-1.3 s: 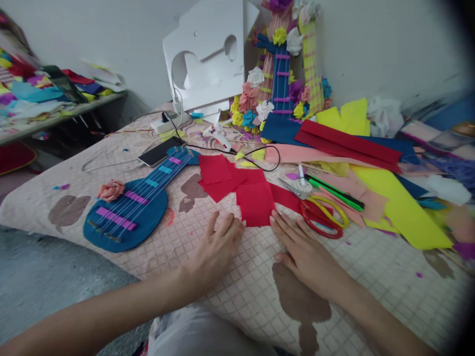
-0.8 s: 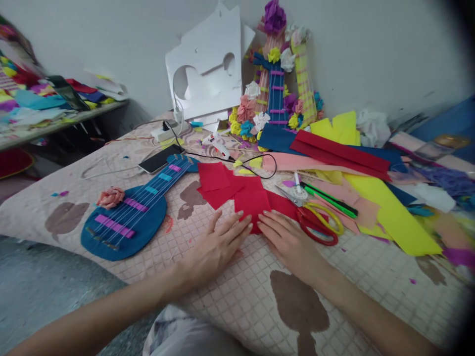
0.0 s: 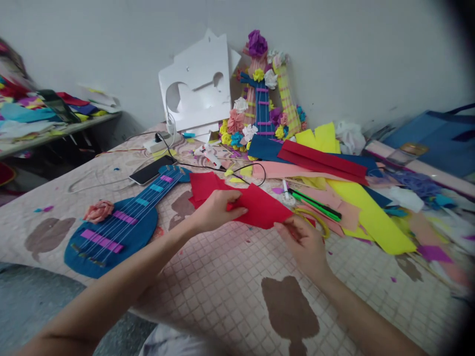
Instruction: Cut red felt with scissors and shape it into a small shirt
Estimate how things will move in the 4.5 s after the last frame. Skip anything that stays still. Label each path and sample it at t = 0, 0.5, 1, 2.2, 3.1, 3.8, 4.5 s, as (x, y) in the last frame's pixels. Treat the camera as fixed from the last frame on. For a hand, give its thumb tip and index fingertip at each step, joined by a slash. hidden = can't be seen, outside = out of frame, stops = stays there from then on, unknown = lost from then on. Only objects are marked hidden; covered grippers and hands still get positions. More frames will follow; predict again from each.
red felt sheet: (258, 207) (262, 214) (245, 252) (254, 245) (258, 244) (256, 241) (255, 240)
left hand: (244, 209)/(232, 213) (260, 210)/(254, 210) (225, 278)/(243, 281) (242, 238)/(232, 204) (243, 229)/(236, 230) (240, 227)/(234, 228) (241, 227)/(232, 225)
right hand: (277, 226)/(278, 228) (270, 225)/(270, 227) (263, 234)/(261, 225) (267, 228)/(271, 231) (269, 228)/(273, 231) (270, 227)/(276, 208) (268, 240)/(271, 203)

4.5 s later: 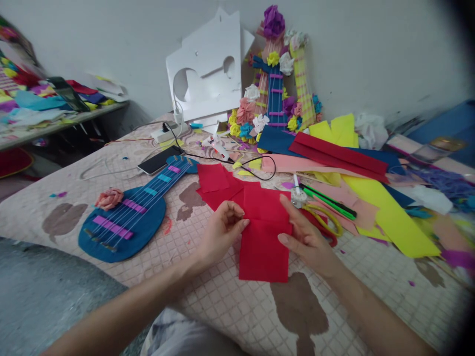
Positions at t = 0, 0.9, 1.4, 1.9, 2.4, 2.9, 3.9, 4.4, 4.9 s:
red felt sheet: (265, 234) (263, 246) (262, 247) (263, 248) (260, 247) (256, 266) (251, 261) stops
left hand: (251, 221)/(241, 218) (251, 225)/(250, 216) (248, 225)/(248, 219) (247, 224)/(247, 222) (245, 223)/(246, 223) (251, 229)/(240, 228) (237, 229)/(248, 225) (244, 239)/(255, 232) (234, 237)/(248, 229)
right hand: (279, 235)/(283, 197) (277, 227)/(273, 215) (279, 225)/(274, 220) (279, 225)/(276, 224) (281, 226)/(277, 227) (268, 233)/(272, 236) (267, 234)/(266, 236) (269, 235)/(262, 226) (254, 270)/(252, 230)

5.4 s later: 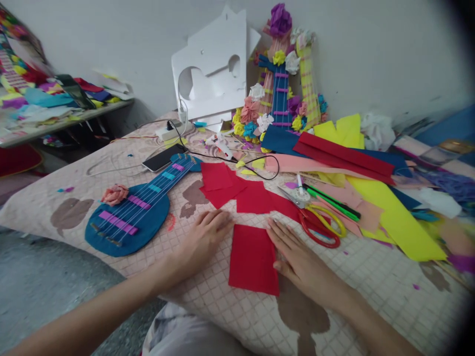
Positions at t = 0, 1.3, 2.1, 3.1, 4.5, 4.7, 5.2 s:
red felt sheet: (254, 259) (253, 257) (259, 207) (270, 212) (267, 210) stops
scissors with red and yellow handles: (310, 217) (310, 217) (310, 217) (310, 217) (329, 211) (321, 209) (319, 213)
left hand: (219, 236)/(235, 224) (252, 208)/(253, 201) (263, 190)/(260, 191) (262, 192)/(260, 194) (259, 194)/(257, 194) (261, 190)/(264, 193) (263, 202)/(265, 198)
right hand: (270, 262)/(266, 226) (268, 233)/(272, 234) (267, 235)/(267, 229) (287, 217)/(289, 220) (297, 218)/(296, 210) (294, 215)/(299, 213) (293, 216)/(298, 213)

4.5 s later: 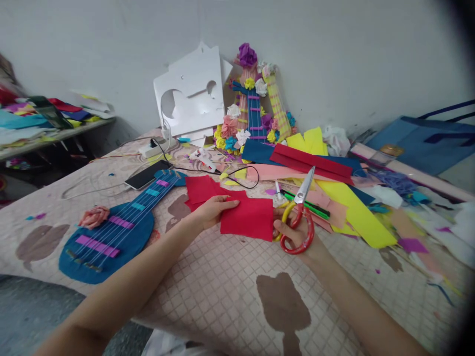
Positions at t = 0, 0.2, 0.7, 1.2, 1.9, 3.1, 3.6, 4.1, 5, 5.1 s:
red felt sheet: (248, 218) (250, 215) (251, 215) (251, 214) (229, 184) (237, 188) stops
scissors with red and yellow handles: (298, 213) (293, 212) (292, 215) (295, 214) (267, 245) (271, 239) (272, 238) (272, 237) (274, 240) (274, 241)
left hand: (240, 203)/(239, 203) (241, 199)/(244, 202) (244, 210)/(246, 206) (245, 215)/(249, 206) (223, 188)/(225, 177) (231, 193)/(231, 179) (230, 194)/(230, 173) (229, 193)/(228, 172) (231, 195)/(231, 173) (231, 196)/(232, 174)
right hand: (273, 222)/(273, 215) (271, 220)/(276, 217) (271, 220)/(276, 217) (274, 219)/(278, 218) (281, 235)/(254, 265) (283, 229)/(255, 254) (283, 228)/(259, 256) (284, 228)/(266, 258) (290, 230)/(255, 259) (290, 229)/(255, 258)

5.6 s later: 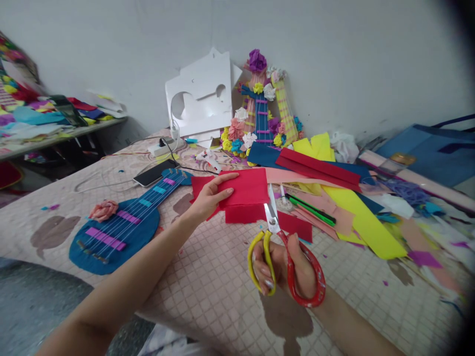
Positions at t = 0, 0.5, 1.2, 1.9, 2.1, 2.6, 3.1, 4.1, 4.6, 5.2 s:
red felt sheet: (243, 188) (245, 188) (245, 190) (248, 192) (248, 192) (251, 197) (252, 200) (251, 201) (261, 249) (261, 245)
scissors with red and yellow handles: (278, 242) (281, 240) (281, 241) (284, 238) (284, 237) (287, 236) (288, 236) (298, 228) (294, 221) (292, 223)
left hand: (234, 191)/(237, 176) (236, 194)/(237, 178) (236, 194)/(238, 178) (238, 198)/(241, 180) (238, 197)/(241, 180) (241, 201)/(245, 183) (242, 204)/(247, 186) (242, 207)/(249, 190) (256, 244)/(271, 214) (255, 225)/(251, 213)
right hand: (296, 233)/(259, 261) (297, 230)/(265, 258) (299, 230)/(266, 259) (300, 229)/(274, 259) (302, 230)/(270, 257) (304, 226)/(274, 254) (305, 226)/(271, 253) (313, 220)/(282, 238) (279, 226)/(275, 226) (272, 235)/(274, 229)

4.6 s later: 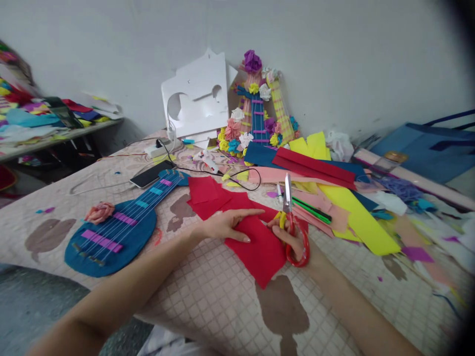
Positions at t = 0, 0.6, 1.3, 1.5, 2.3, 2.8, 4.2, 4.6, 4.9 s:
red felt sheet: (258, 248) (258, 244) (259, 248) (268, 249) (267, 242) (274, 245) (253, 247) (257, 243) (259, 243)
red felt cut piece: hidden hidden hidden (251, 254) (219, 194) stops
left hand: (252, 243)/(267, 213) (251, 224)/(248, 213) (252, 229)/(248, 225) (255, 234)/(252, 230) (255, 216)/(255, 209) (263, 220)/(262, 214) (253, 228)/(258, 221) (254, 222)/(258, 218) (249, 223)/(248, 216)
right hand: (275, 225)/(271, 225) (268, 234)/(270, 228) (274, 223)/(272, 227) (268, 228)/(268, 229) (273, 226)/(281, 228) (272, 227)/(279, 226) (296, 224)/(297, 215) (271, 233)/(272, 238) (272, 236)/(276, 229)

